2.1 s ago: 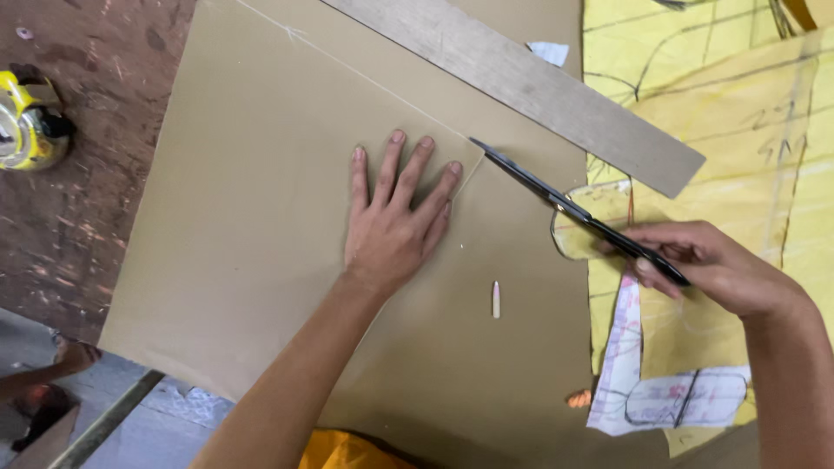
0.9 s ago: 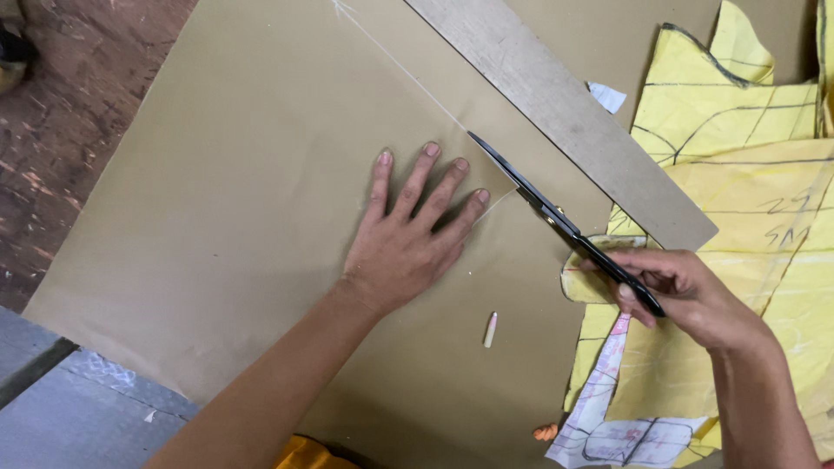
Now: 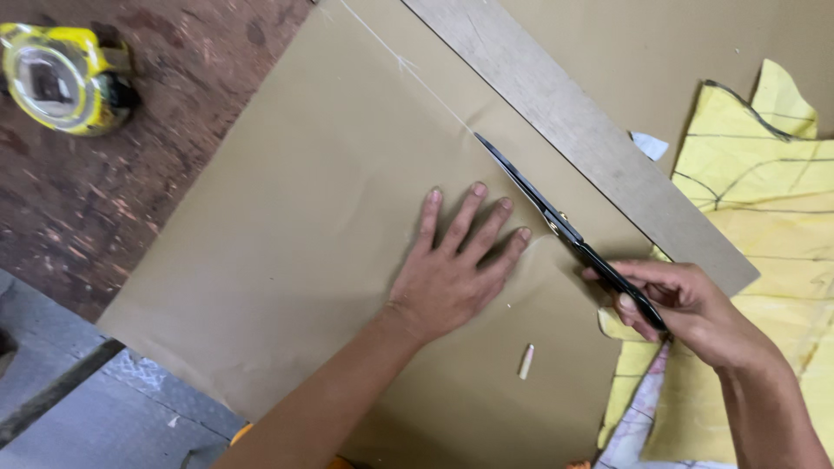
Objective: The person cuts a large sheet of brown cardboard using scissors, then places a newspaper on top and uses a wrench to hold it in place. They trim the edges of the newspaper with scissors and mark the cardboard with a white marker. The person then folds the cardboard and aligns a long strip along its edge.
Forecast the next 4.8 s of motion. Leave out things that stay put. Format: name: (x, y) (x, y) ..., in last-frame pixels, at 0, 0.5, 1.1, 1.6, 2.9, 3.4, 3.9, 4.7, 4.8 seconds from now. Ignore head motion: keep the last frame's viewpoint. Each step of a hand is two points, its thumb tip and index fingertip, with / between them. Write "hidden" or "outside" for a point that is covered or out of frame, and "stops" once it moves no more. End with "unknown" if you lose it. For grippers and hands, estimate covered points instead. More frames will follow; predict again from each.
black tailor scissors: (573, 238) (546, 214) (522, 184) (510, 162) (457, 122) (486, 141) (594, 343) (599, 289) (599, 289)
rectangular piece of brown sheet: (313, 248) (313, 248) (313, 248) (313, 248) (313, 248) (313, 248) (316, 273) (268, 239) (274, 249)
left hand: (502, 276)/(521, 234) (502, 272)/(523, 228) (498, 271)/(518, 227) (498, 271)/(519, 230) (494, 281)/(514, 236) (498, 285)/(517, 238) (488, 297)/(493, 242) (154, 300)/(73, 269) (137, 302)/(101, 284)
right hand: (620, 302)/(594, 274) (596, 272)/(565, 249) (575, 242)/(546, 213) (552, 223)/(528, 202) (482, 177)/(466, 169) (518, 241)/(506, 222) (565, 407)/(586, 386) (405, 265)/(465, 222) (389, 226)/(431, 182)

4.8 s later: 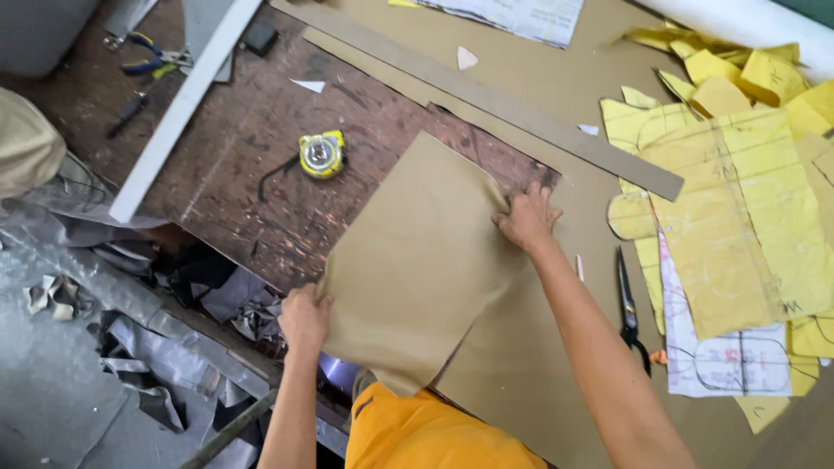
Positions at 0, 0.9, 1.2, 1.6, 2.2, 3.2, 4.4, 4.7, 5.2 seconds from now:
rectangular piece of brown sheet: (420, 261) (379, 225) (389, 234) (402, 194) (399, 189) (426, 196) (391, 124) stops
yellow tape measure: (321, 154) (364, 67) (365, 39) stops
left hand: (334, 292)/(314, 281) (373, 85)/(379, 38) (311, 83)/(284, 48) (302, 118)/(293, 101) (353, 225)/(361, 195) (341, 204)/(343, 195) (206, 103)/(186, 73) (407, 244)/(416, 229) (383, 214)/(394, 191)
right hand: (496, 220)/(516, 192) (476, 253)/(503, 262) (487, 258)/(493, 267) (487, 248)/(491, 250) (423, 260)/(457, 224) (438, 277)/(467, 245) (377, 228)/(389, 195) (386, 225)/(397, 204) (376, 225)/(399, 196)

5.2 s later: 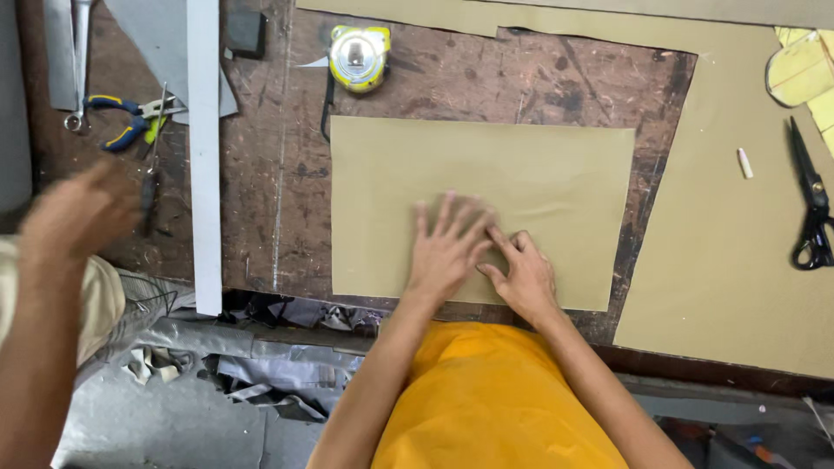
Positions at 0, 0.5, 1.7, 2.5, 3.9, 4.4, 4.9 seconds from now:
rectangular piece of brown sheet: (477, 212) (512, 199) (481, 191) stops
newspaper pattern with yellow end: hidden hidden outside outside (550, 119) (515, 174) (516, 161)
left hand: (480, 249)/(478, 216) (409, 205)/(399, 177) (467, 118)/(471, 91) outside (594, 117)/(582, 131) (476, 146)/(476, 118) (384, 146)/(358, 110)
right hand: (481, 269)/(490, 227) (615, 263)/(652, 238) (625, 198)/(633, 180) (629, 187)/(645, 164) (578, 266)/(588, 207) (593, 248)/(602, 220) (622, 232)/(636, 200)

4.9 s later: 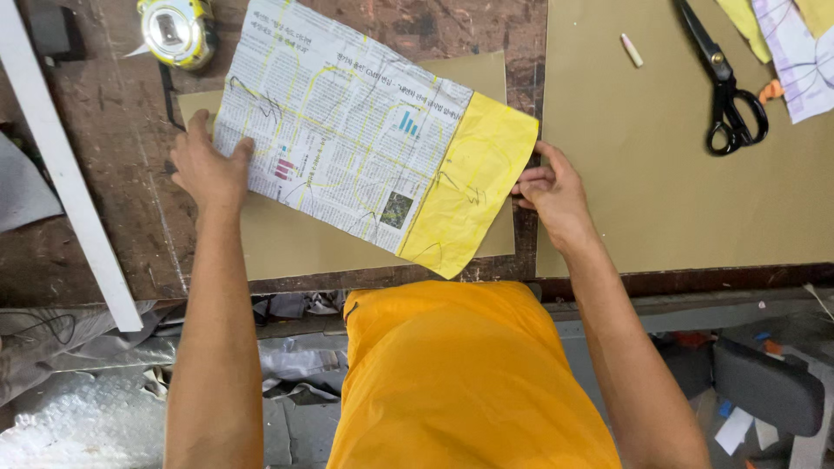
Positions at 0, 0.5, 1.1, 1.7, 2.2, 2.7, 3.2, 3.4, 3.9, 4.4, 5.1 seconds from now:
newspaper pattern with yellow end: (371, 137) (372, 167) (361, 175) stops
left hand: (248, 148)/(203, 116) (239, 222)/(217, 206) (245, 246)/(219, 231) (245, 253)/(225, 242) (238, 256)/(219, 246) (240, 248)/(221, 239) (246, 248)/(226, 239) (248, 247)/(228, 239) (243, 249)/(223, 238) (353, 180)/(333, 143) (273, 139)/(241, 110)
right hand: (523, 185)/(534, 146) (513, 149)/(521, 113) (500, 131)/(507, 98) (479, 130)/(494, 92) (471, 122)/(487, 93) (488, 84)/(491, 78) (483, 72)/(487, 68) (486, 73)/(489, 70) (487, 76)/(488, 68) (398, 147)/(393, 96) (435, 148)/(449, 86)

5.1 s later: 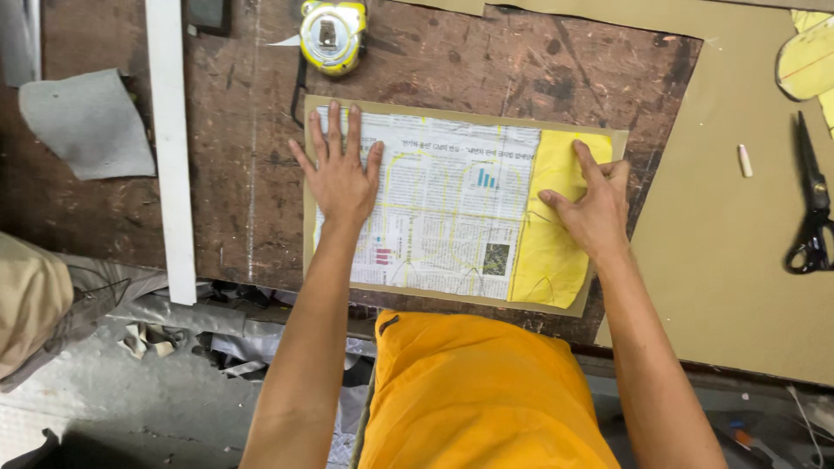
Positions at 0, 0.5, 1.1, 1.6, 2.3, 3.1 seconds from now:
left hand: (381, 143)/(357, 105) (382, 137)/(358, 99) (387, 138)/(364, 100) (570, 258)/(597, 198) (584, 235)/(614, 160) (588, 239)/(622, 153)
right hand: (542, 198)/(579, 143) (571, 208)/(608, 145) (584, 225)/(614, 151) (590, 239)/(625, 185) (576, 308)/(596, 281) (666, 245)/(677, 225)

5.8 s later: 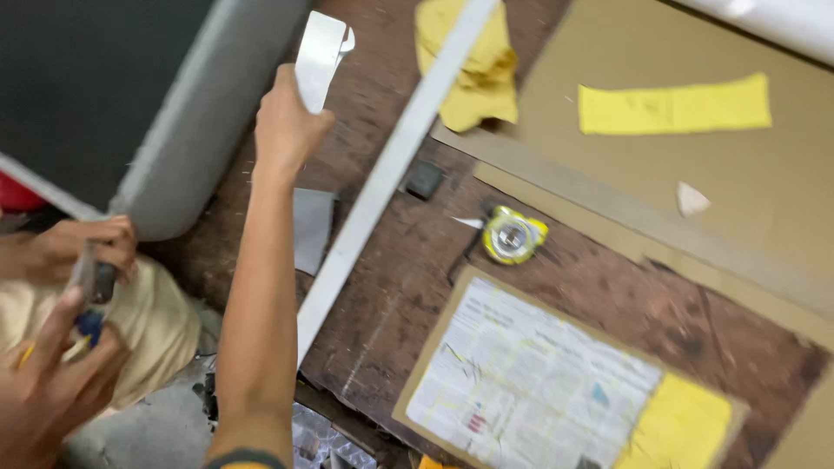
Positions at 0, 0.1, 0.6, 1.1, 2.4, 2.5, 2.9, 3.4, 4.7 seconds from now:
silver wrench: (331, 78) (395, 126) (696, 461) outside outside outside outside outside outside
flat rectangular metal plate: (317, 63) (394, 95) (709, 445) (728, 454) (753, 447) stops
left hand: (329, 112)/(304, 84) (380, 158)/(371, 111) outside/(688, 438) outside/(706, 458) outside outside outside outside (728, 444)/(772, 389)

